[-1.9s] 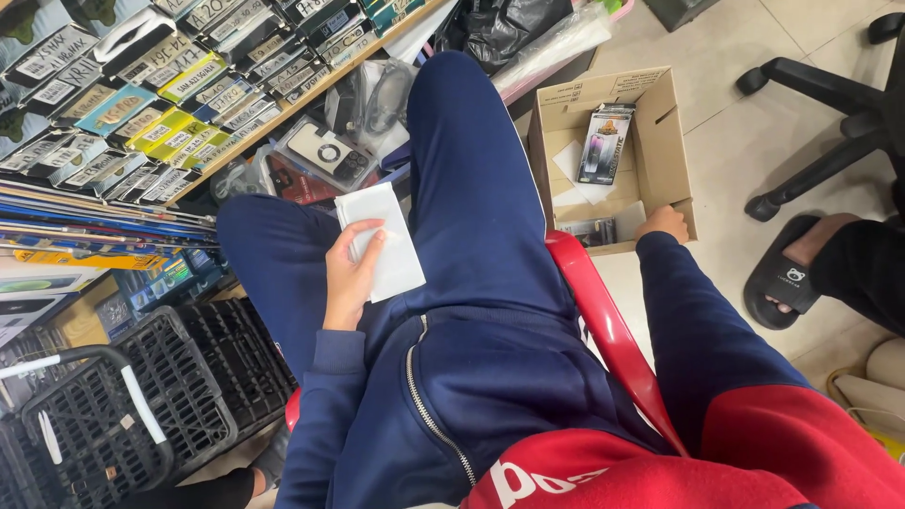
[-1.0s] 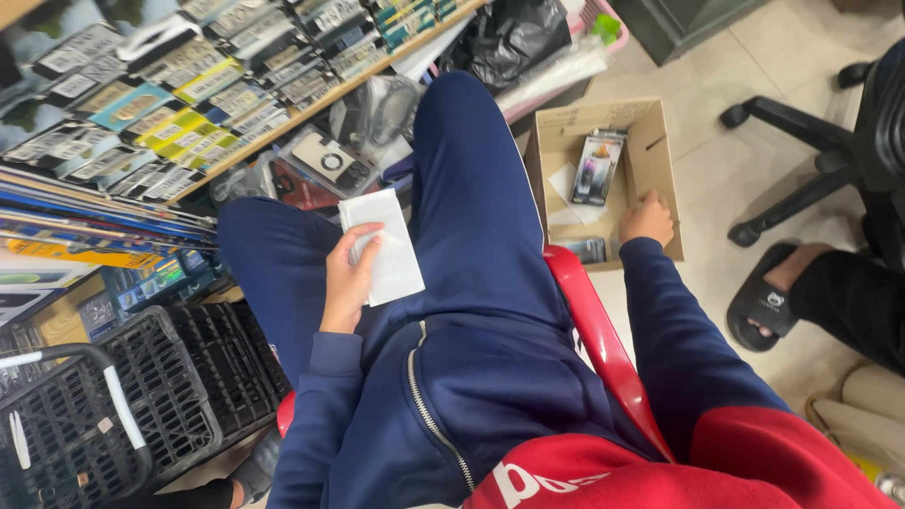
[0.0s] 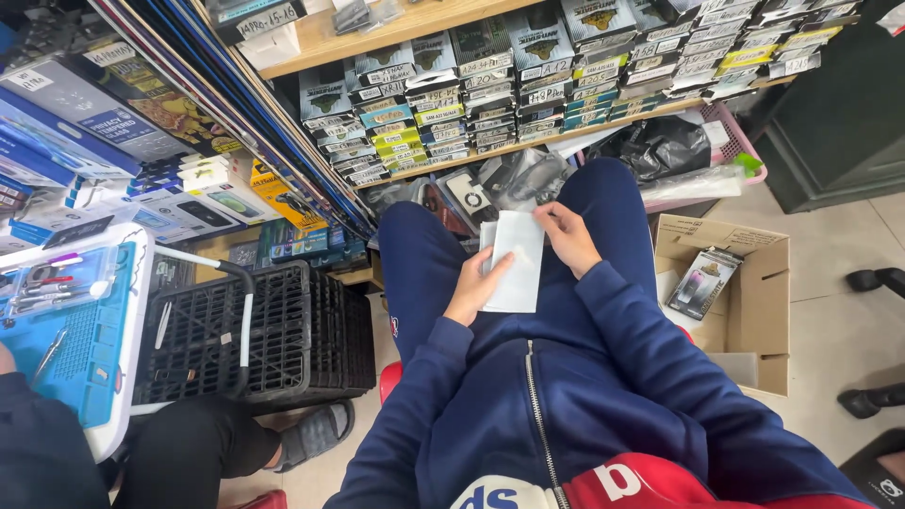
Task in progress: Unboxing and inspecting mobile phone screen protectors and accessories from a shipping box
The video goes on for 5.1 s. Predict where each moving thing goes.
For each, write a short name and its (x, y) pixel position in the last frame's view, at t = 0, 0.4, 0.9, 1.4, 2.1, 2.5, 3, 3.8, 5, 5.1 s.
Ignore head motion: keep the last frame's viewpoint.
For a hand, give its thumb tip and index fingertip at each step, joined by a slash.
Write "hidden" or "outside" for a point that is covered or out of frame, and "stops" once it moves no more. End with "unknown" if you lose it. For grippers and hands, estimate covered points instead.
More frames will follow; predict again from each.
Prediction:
black screen protector with gold logo: hidden hidden (525, 223) (534, 207) (530, 218) (519, 215) stops
left hand: (525, 256)/(516, 248) (517, 256)/(513, 249) (525, 257)/(518, 265) (524, 255)/(517, 268) (515, 247)/(513, 266) (501, 243)/(503, 261) (509, 244)/(509, 264) (504, 244)/(505, 263) (502, 244)/(505, 252) (500, 242)/(504, 249)
right hand: (538, 211)/(533, 216) (546, 203)/(530, 220) (523, 229)/(525, 233) (539, 204)/(538, 216) (548, 201)/(547, 202) (508, 233)/(492, 218) (534, 207)/(538, 178) (505, 249)/(492, 229) (537, 211)/(548, 176) (526, 217)/(525, 189)

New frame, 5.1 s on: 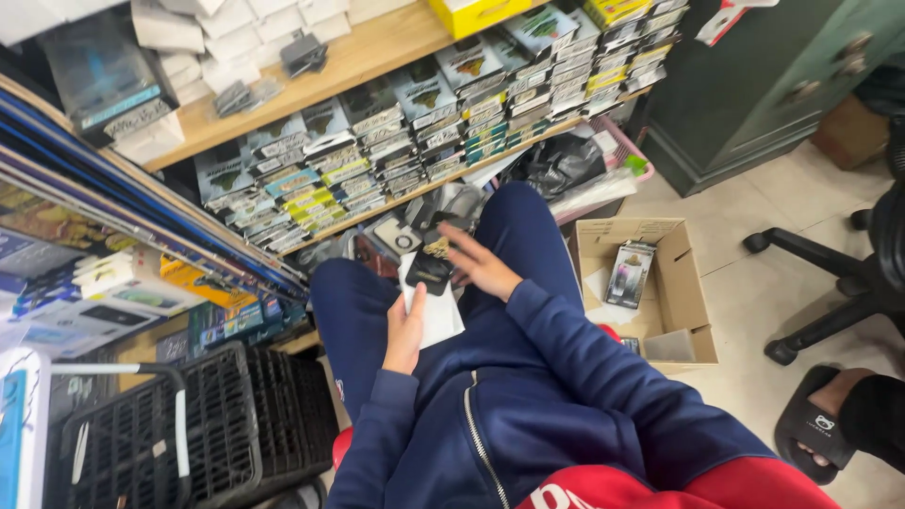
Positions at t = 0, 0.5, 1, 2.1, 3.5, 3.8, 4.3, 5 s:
right hand: (445, 253)/(440, 227) (454, 239)/(451, 218) (429, 284)/(411, 280) (430, 285)/(413, 279) (448, 250)/(435, 235) (438, 279)/(419, 262) (449, 252)/(446, 221) (435, 279)/(414, 271)

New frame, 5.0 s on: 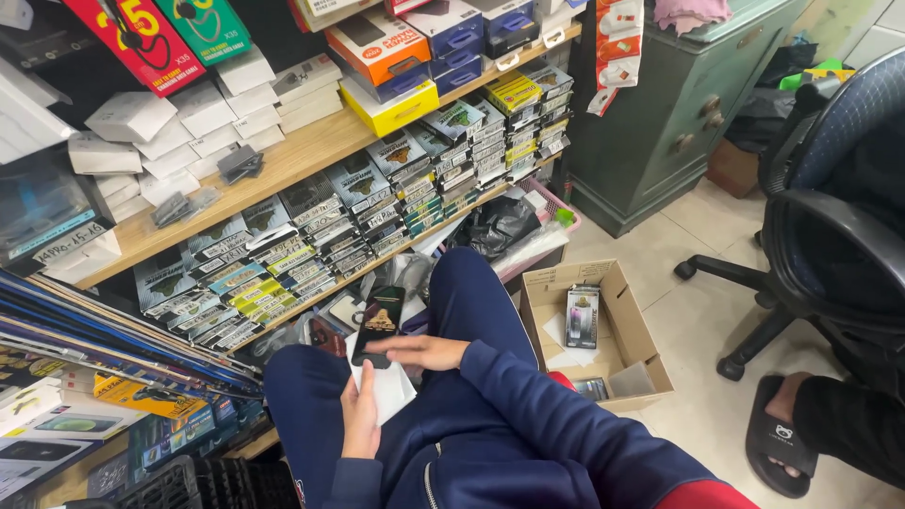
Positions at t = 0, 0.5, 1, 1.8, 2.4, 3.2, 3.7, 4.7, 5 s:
black screen protector with gold logo: (379, 327) (373, 326) (373, 325) (393, 327) (398, 325) (396, 325) (391, 330) (370, 323) (375, 324)
left hand: (367, 362)/(378, 360) (363, 361)/(373, 355) (363, 362)/(376, 360) (379, 362)/(391, 360) (385, 361)/(394, 364) (387, 358)/(392, 376) (384, 355)/(392, 371) (367, 357)/(380, 367) (367, 353)/(380, 365)
right hand: (389, 353)/(368, 348) (393, 338)/(376, 326) (394, 326)/(379, 328) (391, 344)/(370, 343) (388, 352)/(372, 347) (385, 359)/(370, 357) (390, 326)/(386, 303) (382, 364)/(370, 367) (400, 321)/(386, 325)

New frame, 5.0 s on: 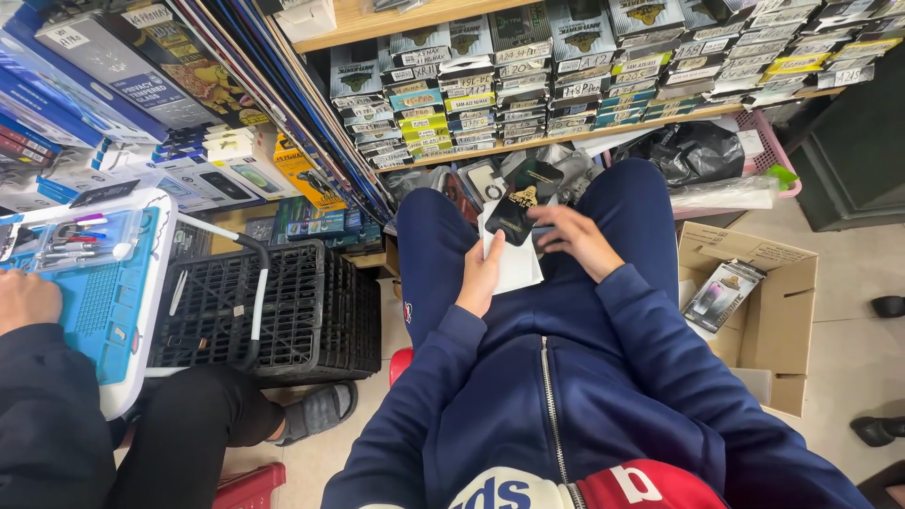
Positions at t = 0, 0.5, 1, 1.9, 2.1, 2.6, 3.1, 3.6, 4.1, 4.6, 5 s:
stack of white protector sleeves: (509, 253) (516, 255) (522, 264) (512, 255) (516, 257) (508, 252) (519, 261) (520, 261) (525, 266) (512, 261) (516, 261)
white protector sleeve: (512, 256) (519, 258) (525, 267) (515, 258) (519, 260) (511, 254) (522, 264) (522, 264) (528, 267) (523, 267) (529, 273)
black screen protector with gold logo: (525, 202) (539, 208) (546, 219) (532, 207) (537, 211) (523, 199) (544, 215) (548, 215) (556, 213) (563, 212) (573, 186)
left hand: (505, 227)/(511, 244) (519, 235)/(521, 251) (525, 240)/(526, 259) (512, 232)/(515, 250) (518, 233)/(520, 252) (505, 228)/(512, 244) (523, 237)/(524, 257) (527, 238)/(526, 258) (534, 239)/(533, 255) (522, 239)/(526, 243) (530, 244)/(533, 248)
right hand: (553, 210)/(535, 208) (525, 240)/(514, 220) (556, 201)/(566, 172) (524, 232)/(510, 220) (559, 204)/(561, 177) (530, 233)/(515, 238) (536, 224)/(531, 199) (581, 195)/(599, 173) (562, 204)/(558, 200) (575, 200)/(568, 197) (588, 190)/(581, 189)

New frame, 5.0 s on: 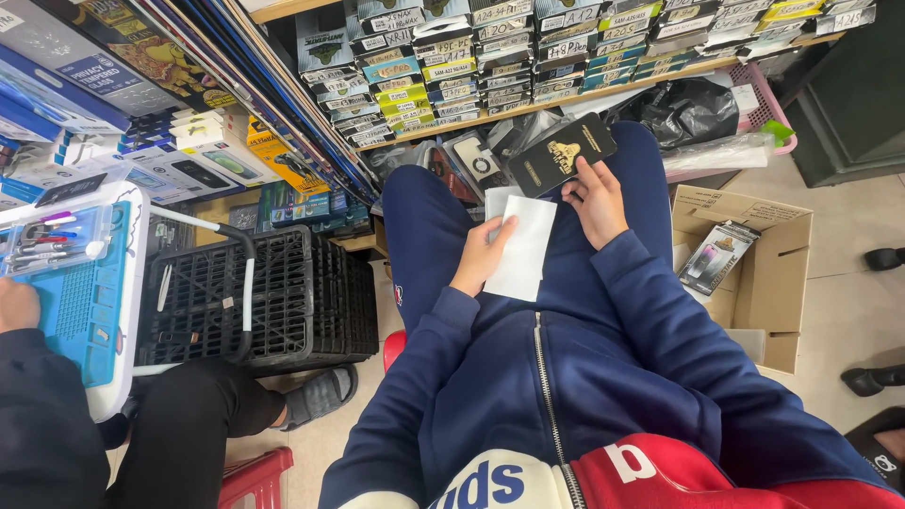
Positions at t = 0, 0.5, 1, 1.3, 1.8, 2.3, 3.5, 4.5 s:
stack of white protector sleeves: (506, 238) (505, 237) (506, 236) (505, 235) (504, 232) (515, 238) (525, 240) (519, 231)
white protector sleeve: (520, 249) (521, 249) (518, 249) (517, 247) (517, 241) (691, 147) (736, 334) (747, 347)
black screen protector with gold logo: (563, 156) (540, 186) (537, 188) (527, 191) hidden hidden hidden hidden
left hand: (520, 219)/(523, 222) (521, 218)/(524, 221) (519, 216)/(523, 220) (514, 213)/(518, 218) (504, 207)/(516, 215) (520, 231)/(528, 222) stops
right hand: (578, 159)/(571, 159) (552, 174)/(545, 168) (561, 177)/(556, 160) (546, 186)/(537, 181) (533, 202)/(533, 189) (744, 139)/(742, 140) (761, 346)/(761, 345) (536, 193)/(537, 176)

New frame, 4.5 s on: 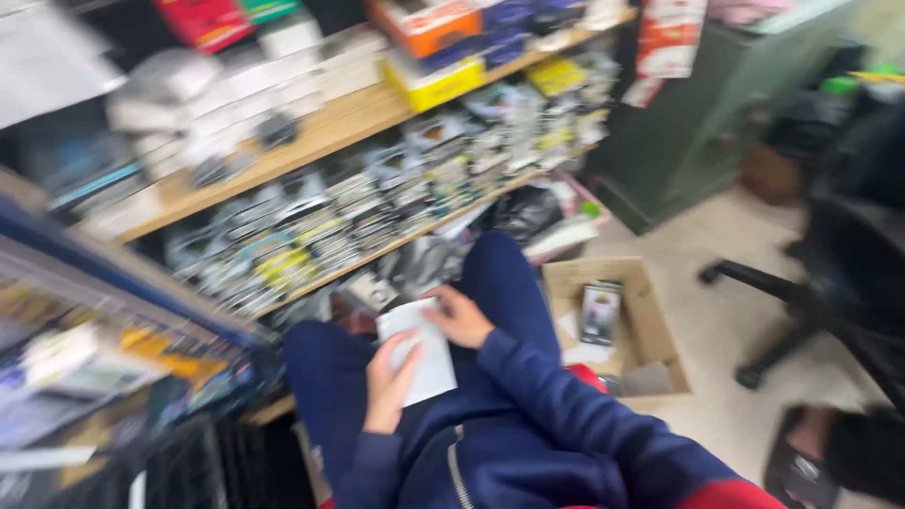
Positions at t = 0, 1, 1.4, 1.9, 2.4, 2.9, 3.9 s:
black screen protector with gold logo: hidden hidden (433, 300) (427, 289) (437, 288) (411, 306) (421, 308)
left hand: (421, 348)/(413, 333) (419, 343)/(413, 339) (424, 345)/(420, 354) (419, 343)/(418, 350) (414, 340)/(413, 340) (402, 335)/(403, 335) (408, 340)/(410, 341)
right hand: (422, 311)/(420, 297) (431, 297)/(432, 306) (435, 286)/(436, 293) (427, 283)/(427, 293) (445, 273)/(445, 283) (414, 314)/(399, 297) (419, 302)/(413, 283)

